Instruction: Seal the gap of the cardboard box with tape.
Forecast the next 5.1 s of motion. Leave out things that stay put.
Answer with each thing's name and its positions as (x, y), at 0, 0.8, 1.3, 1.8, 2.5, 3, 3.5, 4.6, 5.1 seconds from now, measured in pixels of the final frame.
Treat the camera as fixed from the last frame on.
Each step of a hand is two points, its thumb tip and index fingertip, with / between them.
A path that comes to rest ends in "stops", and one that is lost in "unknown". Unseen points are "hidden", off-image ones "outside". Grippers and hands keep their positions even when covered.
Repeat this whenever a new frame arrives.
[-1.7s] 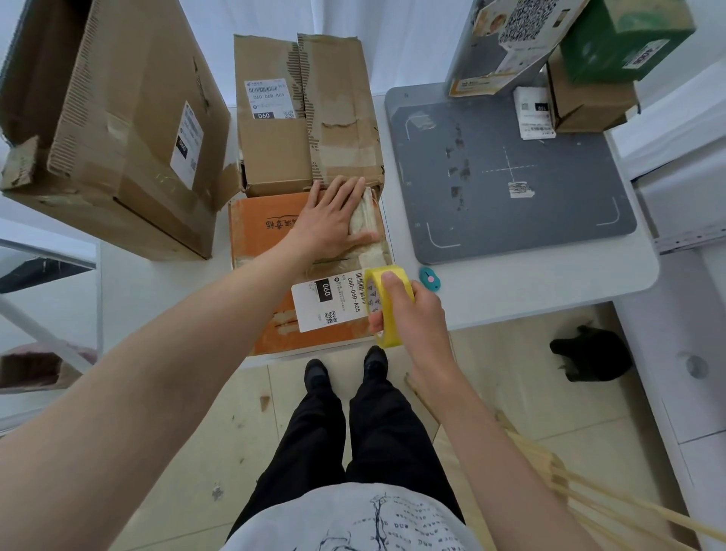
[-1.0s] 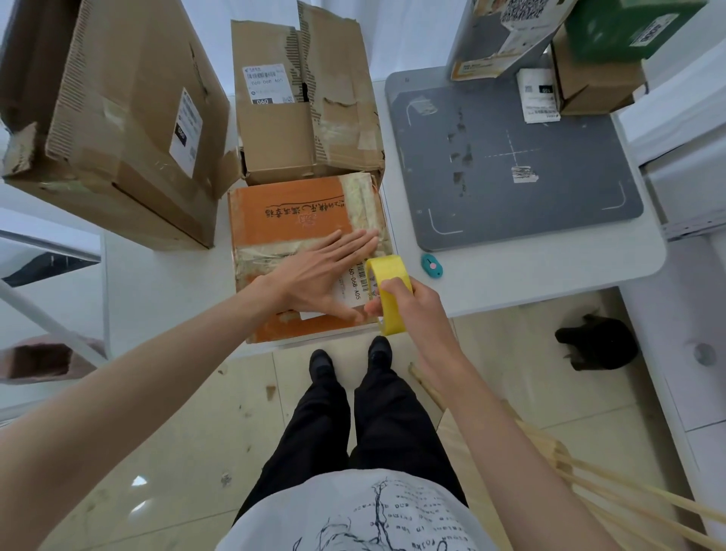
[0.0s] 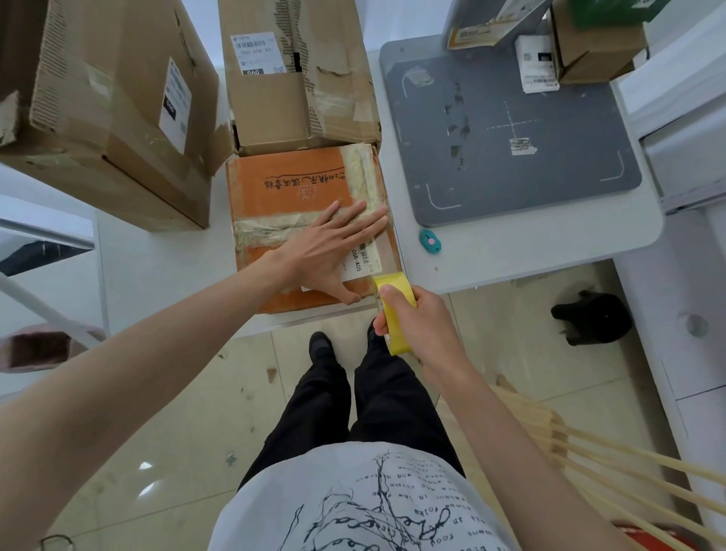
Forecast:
orange cardboard box: (311, 227) (311, 225) (312, 225) (314, 225) (316, 250) (313, 250) (285, 233) (279, 232) (279, 231)
yellow tape roll: (396, 311) (397, 339) (389, 334) (388, 323) (441, 249) (365, 141) (256, 102) (340, 99) (355, 116)
left hand: (362, 299)/(382, 216) (362, 296)/(382, 219) (365, 295)/(381, 219) (359, 304)/(379, 244) (392, 252)/(381, 190) (330, 178)/(297, 137) (244, 155)/(203, 130) (257, 177)/(222, 127) (257, 175)/(223, 126)
right hand: (387, 283)/(381, 297) (389, 313)/(383, 331) (382, 314)/(377, 325) (381, 314)/(380, 315) (445, 230)/(441, 259) (336, 149)/(366, 114) (280, 119)/(289, 82) (371, 89)/(356, 58) (382, 115)/(367, 82)

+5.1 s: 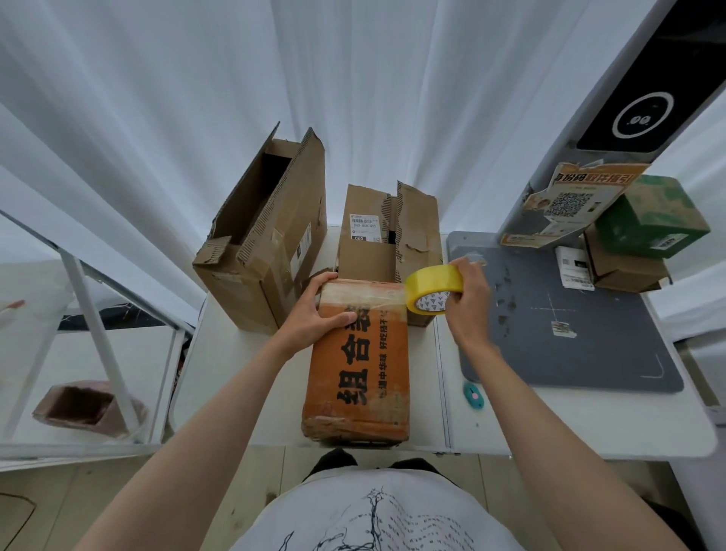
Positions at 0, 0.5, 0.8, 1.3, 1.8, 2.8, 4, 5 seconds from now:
orange cardboard box: (358, 359) (358, 360) (359, 361) (361, 361) (366, 362) (369, 364) (358, 365) (357, 386)
yellow tape roll: (434, 289) (433, 291) (434, 288) (441, 294) (442, 296) (455, 307) (446, 302) (345, 307)
left hand: (356, 315)/(340, 276) (355, 315)/(340, 276) (358, 315)/(341, 276) (360, 312)/(346, 277) (349, 285)/(346, 281) (380, 283)/(372, 289) (407, 321)/(371, 278) (339, 339)/(325, 307)
right hand: (455, 292)/(448, 270) (452, 296)/(444, 271) (453, 291)/(446, 267) (464, 298)/(456, 274) (464, 303)/(457, 280) (472, 311)/(466, 296) (463, 294)/(466, 290) (354, 320)/(362, 305)

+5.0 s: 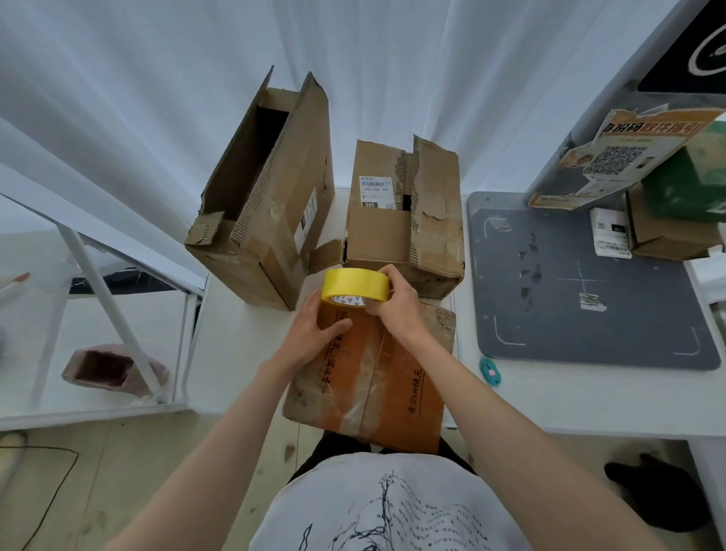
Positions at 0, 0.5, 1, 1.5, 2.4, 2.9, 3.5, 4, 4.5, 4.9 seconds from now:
orange cardboard box: (369, 369) (372, 365) (376, 367) (379, 368) (378, 365) (380, 365) (384, 365) (380, 364) (374, 359) (391, 360)
yellow tape roll: (355, 287) (381, 287) (433, 310) (437, 312) (468, 317) (498, 334) (484, 345) (478, 344) (473, 326) (471, 289)
left hand: (350, 321)/(333, 286) (352, 325)/(330, 281) (352, 322)/(334, 283) (376, 331)/(364, 292) (412, 347)/(393, 298) (414, 349)/(406, 303) (430, 351)/(404, 301) (468, 359)/(433, 300) (455, 340)/(419, 292) (441, 310)/(407, 271)
right hand: (365, 301)/(374, 286) (401, 295)/(398, 271) (447, 314)/(444, 288) (436, 320)/(450, 286) (483, 321)/(485, 314) (522, 352)/(520, 323) (498, 358)/(505, 341) (475, 351)/(478, 348) (459, 330)/(441, 336) (464, 293)/(458, 294)

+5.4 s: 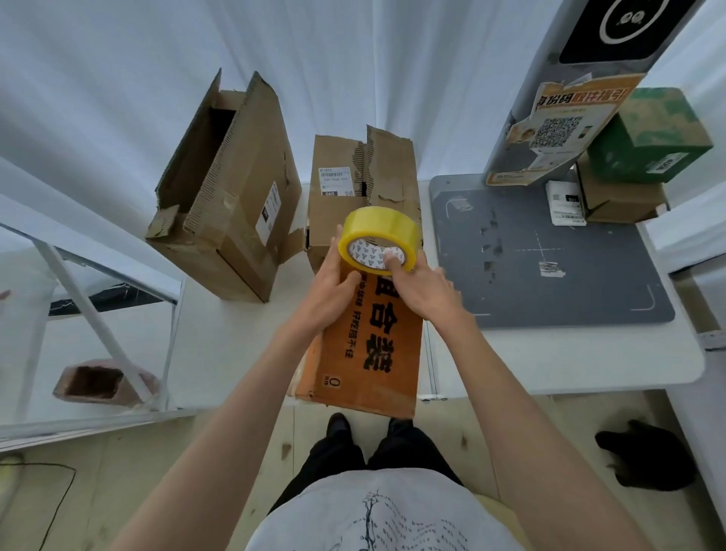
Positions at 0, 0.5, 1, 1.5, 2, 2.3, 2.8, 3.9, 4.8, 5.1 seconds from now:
orange cardboard box: (363, 335) (343, 331) (331, 335) (324, 344) (324, 339) (325, 338) (327, 339) (337, 340) (343, 340) (343, 342)
yellow tape roll: (378, 240) (361, 239) (343, 243) (327, 252) (387, 250) (391, 252) (422, 256) (419, 282) stops
left hand: (363, 266)/(348, 234) (339, 267)/(327, 229) (313, 268)/(304, 234) (326, 288)/(297, 251) (327, 289)/(295, 245) (329, 290)/(297, 246) (328, 289)/(298, 245) (317, 265)/(321, 257) (382, 257)/(357, 262) (380, 256)/(358, 260)
right hand: (393, 250)/(412, 250) (378, 247)/(389, 242) (360, 246)/(377, 234) (342, 255)/(355, 245) (405, 249)/(402, 230) (416, 256)/(401, 231) (442, 256)/(429, 233) (431, 284)/(432, 268) (434, 286)/(436, 284) (429, 289)/(438, 280)

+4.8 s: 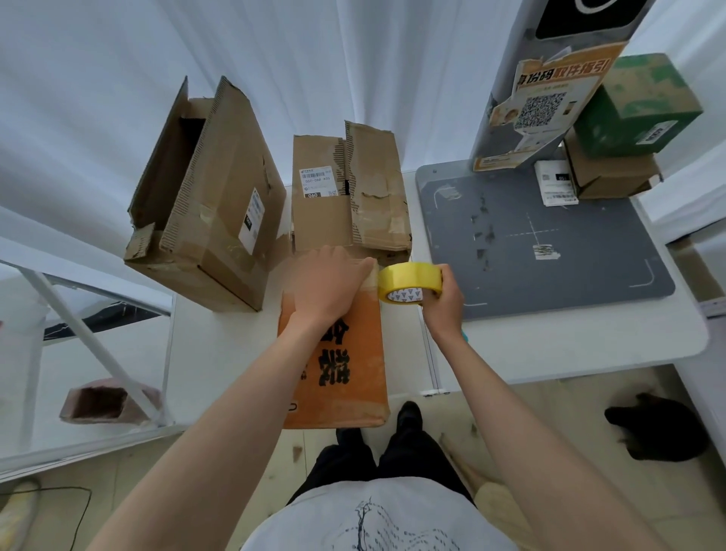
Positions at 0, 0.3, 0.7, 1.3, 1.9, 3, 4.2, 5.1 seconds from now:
small teal cutter: (465, 337) (465, 337) (465, 337) (455, 336) (445, 334) (394, 276) (443, 338) hidden
left hand: (367, 257)/(343, 264) (365, 256)/(344, 261) (374, 283)/(335, 263) (389, 280)/(343, 259) (367, 261)/(341, 260) (407, 264)/(391, 272) (400, 259)/(402, 261) (380, 257)/(380, 263)
right hand: (424, 282)/(426, 279) (419, 285)/(429, 275) (397, 288)/(405, 274) (434, 319)/(432, 310) (448, 341)/(455, 332) (391, 274)/(395, 271) (446, 343)/(444, 333) (419, 280)/(416, 263)

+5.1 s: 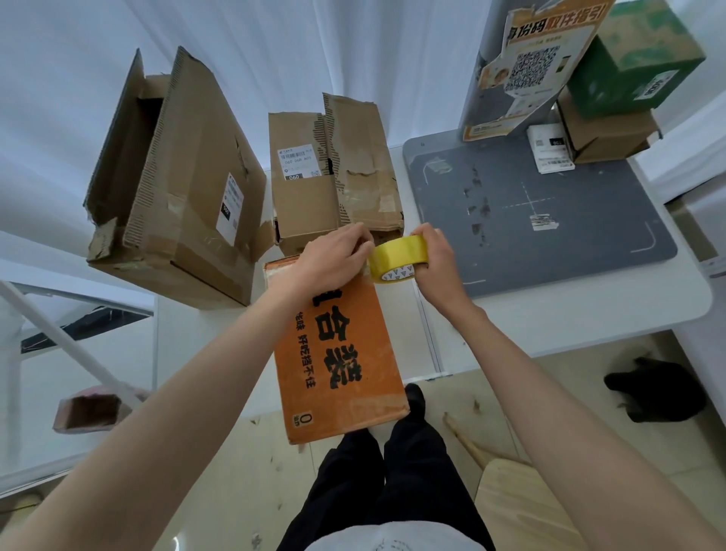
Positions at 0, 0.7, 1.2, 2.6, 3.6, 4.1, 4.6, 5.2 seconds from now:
orange cardboard box: (335, 344) (335, 347) (340, 354) (340, 354) (340, 354) (337, 350) (335, 347) (302, 367)
yellow tape roll: (398, 259) (430, 264) (413, 238) (413, 213) (482, 265) (494, 262) stops
left hand: (372, 239)/(372, 245) (368, 250)/(372, 246) (368, 216)/(378, 215) (390, 181)/(385, 184) (354, 221)/(359, 223) (348, 246)/(349, 249) (344, 242)/(336, 250) (275, 286)/(266, 281)
right hand: (415, 260)/(410, 242) (453, 275)/(447, 258) (429, 258)/(437, 234) (399, 231)/(406, 223) (471, 273)/(485, 273) (489, 278)/(500, 281) (353, 227)/(330, 234) (354, 291)/(352, 320)

